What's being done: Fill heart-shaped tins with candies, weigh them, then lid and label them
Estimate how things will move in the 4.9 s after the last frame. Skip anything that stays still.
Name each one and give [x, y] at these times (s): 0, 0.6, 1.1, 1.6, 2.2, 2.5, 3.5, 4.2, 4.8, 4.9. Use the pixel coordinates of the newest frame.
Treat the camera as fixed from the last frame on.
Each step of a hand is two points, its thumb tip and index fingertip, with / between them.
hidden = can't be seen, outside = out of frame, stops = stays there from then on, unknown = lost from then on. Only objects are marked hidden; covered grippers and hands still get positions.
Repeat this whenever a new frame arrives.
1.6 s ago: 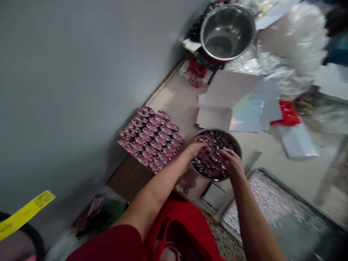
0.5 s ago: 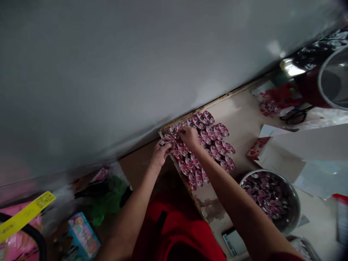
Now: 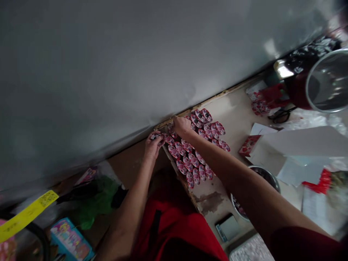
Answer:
handful of small round pink and silver pieces: [157, 137] [172, 140] [168, 141] [176, 143] [176, 139] [180, 138] [177, 132] [179, 131] [188, 128] [186, 126]
left hand: [165, 137]/[159, 134] [174, 137]/[175, 135] [170, 133]/[171, 131] [177, 134]/[178, 134] [188, 138]/[185, 137] [189, 141]/[187, 135] [187, 130]/[184, 129] [186, 126]/[185, 130] [197, 127]/[193, 126] [194, 121]/[191, 127]
right hand: [176, 129]/[174, 124] [182, 130]/[181, 131] [183, 128]/[183, 123] [181, 138]/[178, 132] [187, 138]/[185, 138] [189, 137]/[189, 139] unknown

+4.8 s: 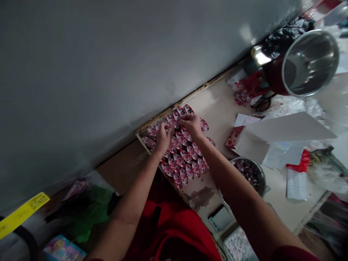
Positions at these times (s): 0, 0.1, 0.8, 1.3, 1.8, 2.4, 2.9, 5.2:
handful of small round pink and silver pieces: [167, 129] [164, 128] [164, 136] [169, 130] [169, 134] [164, 142] [159, 149] hidden
left hand: [176, 127]/[172, 127] [172, 122]/[170, 127] [165, 126]/[168, 127] [169, 122]/[172, 121] [173, 125]/[172, 121] unknown
right hand: [177, 122]/[177, 122] [181, 119]/[179, 118] [172, 126]/[169, 125] [187, 113]/[185, 112] [183, 113]/[184, 110] [183, 124]/[180, 125] [188, 111]/[191, 108] [271, 160]/[274, 161]

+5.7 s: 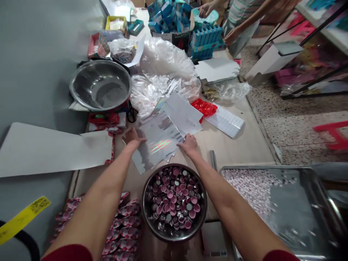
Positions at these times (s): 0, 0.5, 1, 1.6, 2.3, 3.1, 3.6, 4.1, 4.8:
holographic sticker sheet: [155, 141] [141, 144] [154, 210] [170, 228] [174, 225] [180, 230] [183, 239] [178, 231] [180, 218]
holographic sticker strip: hidden hidden hidden hidden hidden hidden hidden [158, 200] [91, 236]
left hand: [145, 138]/[134, 130] [119, 128]/[119, 128] unknown
right hand: [179, 143]/[184, 139] [180, 129]/[185, 128] [190, 153]/[193, 149] [187, 167]/[188, 162] [153, 187]/[148, 179] [159, 194]/[152, 184] [154, 202]/[150, 190] [157, 204]/[157, 204] [85, 243]/[101, 234]

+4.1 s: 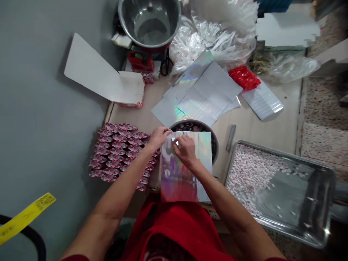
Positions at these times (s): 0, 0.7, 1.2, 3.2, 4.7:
holographic sticker strip: [176, 143] [126, 144] [125, 136] [128, 127] [128, 127]
left hand: [171, 132]/[174, 134] [115, 138]/[125, 142] [120, 134]/[120, 135] [120, 138]/[119, 141] [173, 130]/[174, 125]
right hand: [175, 145]/[175, 145] [126, 143]/[134, 144] [126, 134]/[131, 137] [120, 132]/[132, 129] [189, 134]/[187, 126]

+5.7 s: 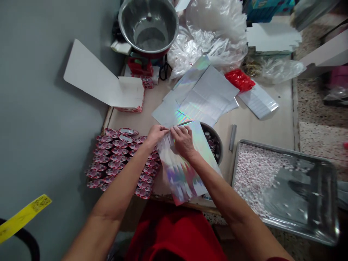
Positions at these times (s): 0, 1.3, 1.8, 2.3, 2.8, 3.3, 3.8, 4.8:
holographic sticker sheet: [188, 162] [180, 162] stops
holographic sticker strip: hidden [138, 140] [122, 145] [115, 135] [115, 134] [116, 134] [111, 133] [111, 133]
holographic sticker strip: hidden [144, 153] [130, 152] hidden hidden hidden [107, 144] [105, 140]
left hand: [169, 132]/[170, 134] [131, 134]/[148, 139] [116, 143]/[120, 145] [109, 131]/[110, 132] [110, 131]/[110, 132] [110, 132]/[109, 129] [94, 145]/[103, 149] [99, 139]/[102, 140]
right hand: [173, 136]/[169, 130] [140, 140]/[150, 144] [122, 143]/[131, 146] [116, 136]/[120, 139] [116, 136]/[120, 137] [119, 138]/[121, 140] [104, 133]/[112, 137] [111, 138]/[113, 135]

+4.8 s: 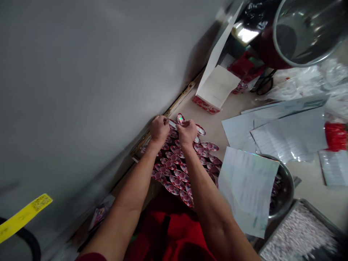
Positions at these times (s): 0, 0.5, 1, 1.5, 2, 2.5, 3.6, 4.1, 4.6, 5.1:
holographic sticker sheet: [246, 190] [246, 190] [242, 189] [239, 185] [246, 189] [245, 186] [247, 193] stops
holographic sticker strip: hidden hidden hidden hidden hidden [291, 188] [172, 135] stops
left hand: [166, 120]/[168, 122] [165, 121]/[163, 121] [252, 157]/[251, 151] [247, 150]/[244, 152] [253, 154]/[249, 156] [255, 153]/[251, 151] [168, 131]/[168, 132] [166, 127]/[166, 129] [167, 127]/[162, 122] [172, 141]/[172, 143]
right hand: [179, 126]/[182, 123] [182, 127]/[185, 124] [266, 167]/[266, 160] [254, 158]/[252, 149] [263, 164]/[263, 155] [287, 190]/[285, 193] [179, 137]/[178, 139] [177, 134]/[176, 135] [176, 133]/[182, 132] [192, 134]/[195, 142]

